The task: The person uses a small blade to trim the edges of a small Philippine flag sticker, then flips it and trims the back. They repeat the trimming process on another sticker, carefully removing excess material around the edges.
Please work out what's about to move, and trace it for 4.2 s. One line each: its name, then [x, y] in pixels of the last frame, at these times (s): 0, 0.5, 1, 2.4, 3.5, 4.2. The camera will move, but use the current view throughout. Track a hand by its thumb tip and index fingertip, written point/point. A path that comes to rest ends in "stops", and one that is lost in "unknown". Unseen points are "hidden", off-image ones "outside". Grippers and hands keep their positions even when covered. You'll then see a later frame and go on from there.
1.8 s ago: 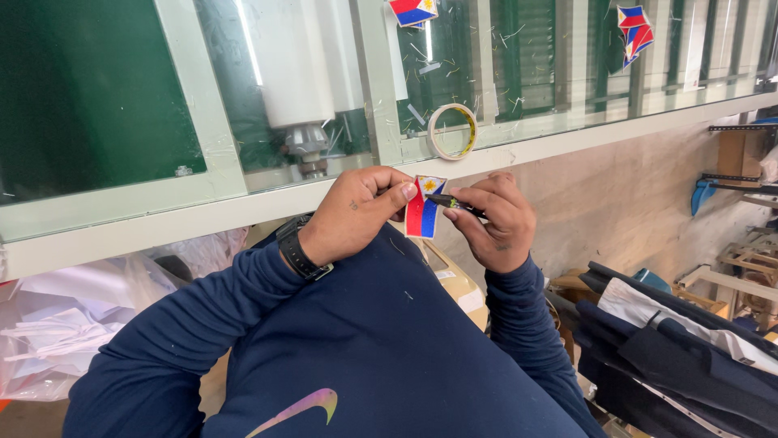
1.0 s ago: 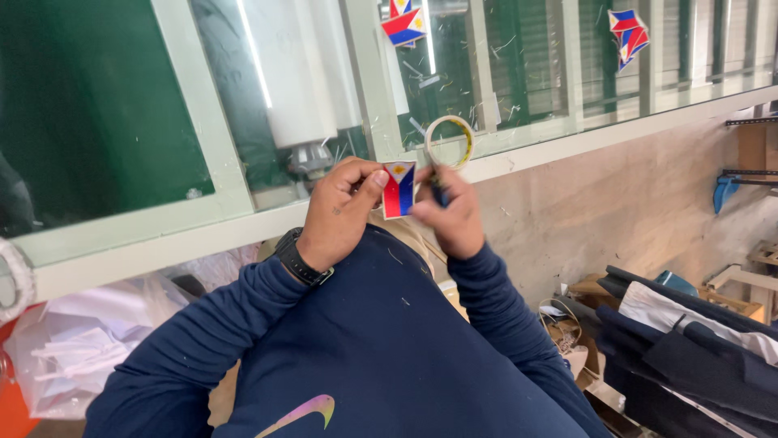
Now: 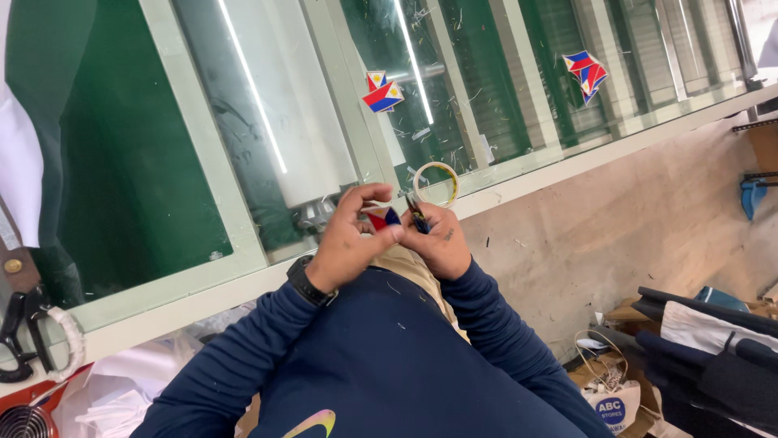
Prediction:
Philippine flag sticker: [383, 219] [381, 233] [389, 229] [331, 241] [360, 219] [376, 223]
small black thread snips: [417, 217] [414, 227] [429, 260] [439, 256] [447, 245] [432, 255]
roll of white tape: [435, 185] [435, 185] [435, 185] [446, 229] [428, 215] [419, 221]
left hand: [404, 225]/[396, 182] [377, 170]/[374, 147] [389, 235]/[393, 222] [349, 242]/[351, 209] [374, 220]/[376, 183] [390, 229]/[392, 214]
right hand: [387, 227]/[398, 229] [384, 240]/[395, 243] [407, 237]/[405, 231] [438, 255]/[436, 237] [427, 241]/[433, 234] [418, 255]/[419, 236]

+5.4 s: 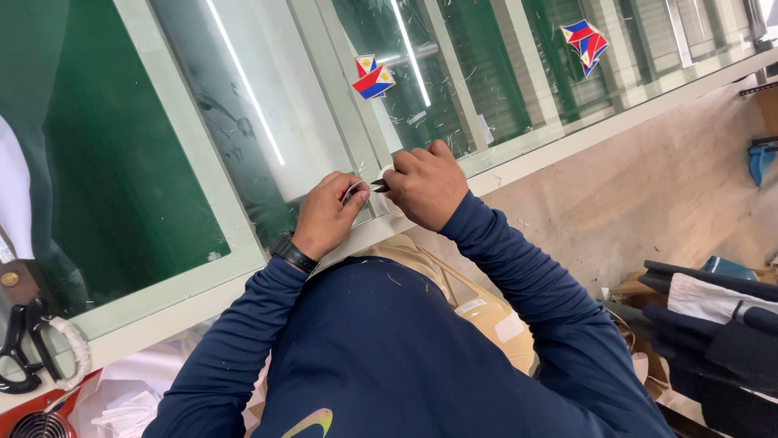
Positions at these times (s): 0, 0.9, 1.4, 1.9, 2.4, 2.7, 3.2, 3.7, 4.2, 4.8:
Philippine flag sticker: [351, 192] [338, 184] [354, 182] [363, 187] [389, 227] [396, 226] [399, 227] [400, 225] [402, 219] [405, 233]
small black thread snips: [383, 185] [404, 187] [406, 189] [425, 177] [424, 254] [422, 253] [418, 257] [417, 256] [414, 253] [453, 218]
left hand: [377, 183]/[373, 180] [362, 167]/[367, 164] [373, 170]/[383, 173] [392, 177]/[399, 175] [387, 233]/[409, 228] [397, 229]/[416, 227] [399, 214]/[413, 234] [400, 214]/[413, 230] [401, 211]/[400, 221] [403, 213]/[410, 237]
right hand: [378, 190]/[386, 179] [384, 182]/[386, 160] [388, 187]/[390, 166] [403, 181]/[407, 174] [428, 224]/[414, 220] [419, 230]/[410, 220] [413, 232]/[409, 222] [421, 231]/[407, 222] [414, 231]/[403, 216] [454, 231]/[456, 205]

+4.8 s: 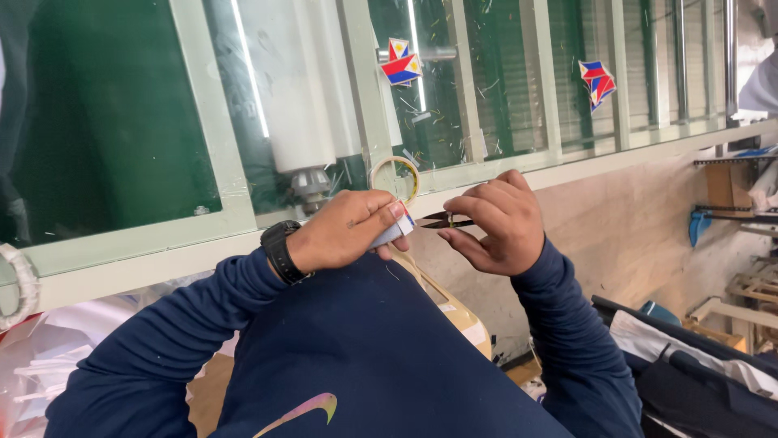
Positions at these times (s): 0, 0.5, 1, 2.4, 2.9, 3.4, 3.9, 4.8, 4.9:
Philippine flag sticker: [395, 226] [396, 233] [398, 228] [401, 227] [398, 237] [390, 235] [402, 221] [362, 223] [364, 221]
small black thread snips: [446, 220] [429, 220] [424, 224] [426, 227] [428, 228] [425, 233] [482, 219] [404, 218] [405, 216]
left hand: [398, 205]/[399, 232] [403, 208]/[405, 232] [397, 236]/[412, 234] [419, 253]/[414, 233] [414, 258]/[411, 213] [410, 252]/[402, 245] [406, 246]/[400, 236] [367, 217]/[364, 184] [369, 216]/[368, 184]
right hand: [444, 232]/[453, 207] [428, 235]/[431, 207] [431, 235]/[428, 210] [433, 235]/[432, 212] [435, 239]/[433, 216] [430, 244]/[430, 222] [455, 241]/[460, 208] [386, 227]/[386, 228] [387, 223]/[387, 225]

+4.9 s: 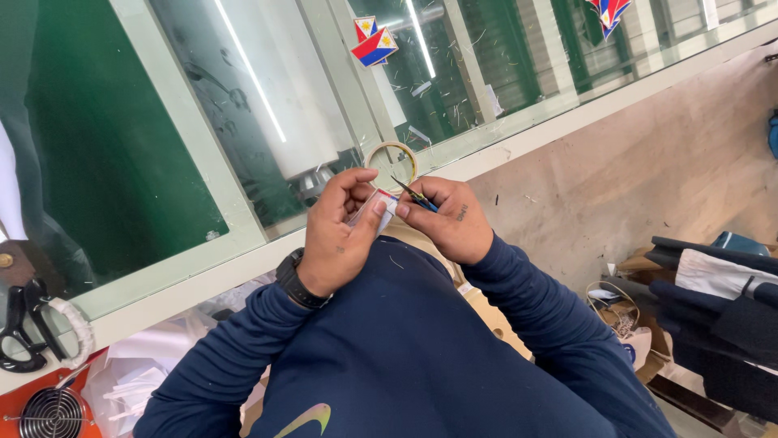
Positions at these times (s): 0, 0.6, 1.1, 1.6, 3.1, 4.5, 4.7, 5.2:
Philippine flag sticker: [377, 211] [354, 190] [389, 185] [380, 168] [386, 173] [387, 169] [393, 169] [393, 167]
small black thread snips: [418, 197] [444, 174] [427, 201] [430, 191] [432, 188] [422, 170] stops
left hand: [380, 204]/[373, 173] [349, 173]/[346, 154] [370, 221]/[378, 151] [376, 193]/[358, 138] [388, 193]/[395, 165] [381, 193]/[387, 164] [386, 192]/[391, 167] [384, 185]/[386, 166]
right hand: [401, 208]/[402, 210] [424, 186]/[424, 190] [412, 211]/[406, 207] [411, 204]/[402, 200] [415, 197]/[408, 196] [404, 181]/[398, 181] [398, 186]/[393, 181] [402, 185]/[403, 184]

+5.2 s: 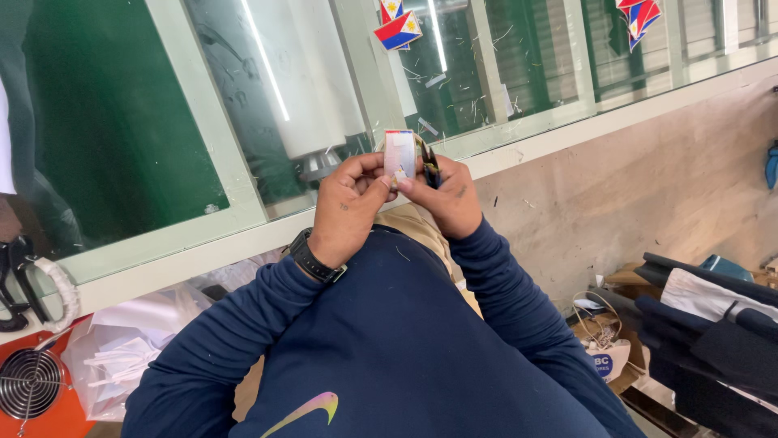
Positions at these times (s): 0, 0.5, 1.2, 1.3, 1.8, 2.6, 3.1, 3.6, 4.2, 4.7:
Philippine flag sticker: [400, 157] [391, 165] [398, 148] [393, 141] [383, 132] [376, 152] [384, 148] [402, 140] [407, 133] [419, 128]
small black thread snips: [430, 167] [411, 187] [428, 175] [427, 165] [414, 142] [414, 142] [419, 154] [426, 135] [425, 123] [452, 119]
left hand: [389, 174]/[393, 156] [393, 176]/[396, 172] [382, 142]/[397, 152] [375, 134]/[392, 144] [382, 133]/[384, 130] [371, 151]/[371, 146] [372, 159]/[375, 136] [388, 148]/[393, 134] [395, 143]/[398, 124] [403, 138]/[402, 124]
right hand: [407, 177]/[408, 176] [390, 187]/[399, 188] [400, 173]/[396, 162] [405, 163]/[392, 156] [387, 132]/[383, 141] [387, 138]/[384, 132] [396, 148]/[403, 129] [403, 144]/[411, 129] [406, 139]/[410, 124] [425, 126]/[425, 121]

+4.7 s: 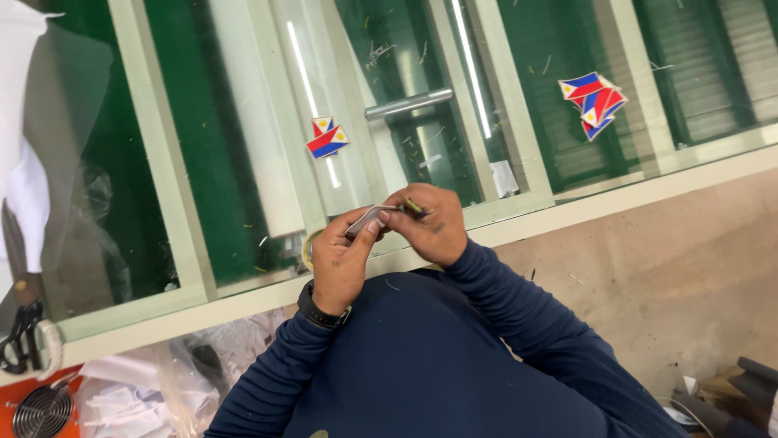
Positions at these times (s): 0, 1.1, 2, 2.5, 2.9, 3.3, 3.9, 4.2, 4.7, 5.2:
Philippine flag sticker: [366, 219] [695, 171] [587, 94] stops
small black thread snips: [412, 208] [766, 204] [571, 197] [439, 206] [447, 214] [608, 268] [432, 154] [493, 97] [476, 150] [466, 162]
Philippine flag sticker: [327, 142] [327, 142] [327, 142] [327, 141] [328, 142] [369, 165] [403, 184] [405, 187] [428, 168] [418, 183]
left hand: [373, 223]/[377, 209] [339, 190]/[340, 180] [326, 143]/[315, 123] [338, 144]/[322, 118] [334, 141]/[320, 129] [375, 181]/[369, 157] [398, 192]/[399, 188] [394, 196]/[397, 194] [413, 171]/[405, 169] [408, 186]/[404, 185]
right hand: [383, 214]/[386, 209] [710, 188]/[704, 190] [547, 180]/[559, 165] [416, 208]/[418, 186] [433, 217]/[430, 202] [598, 291]/[558, 308] [406, 175]/[404, 155] [469, 84]/[452, 98] [444, 158]/[443, 148] [430, 172]/[435, 164]

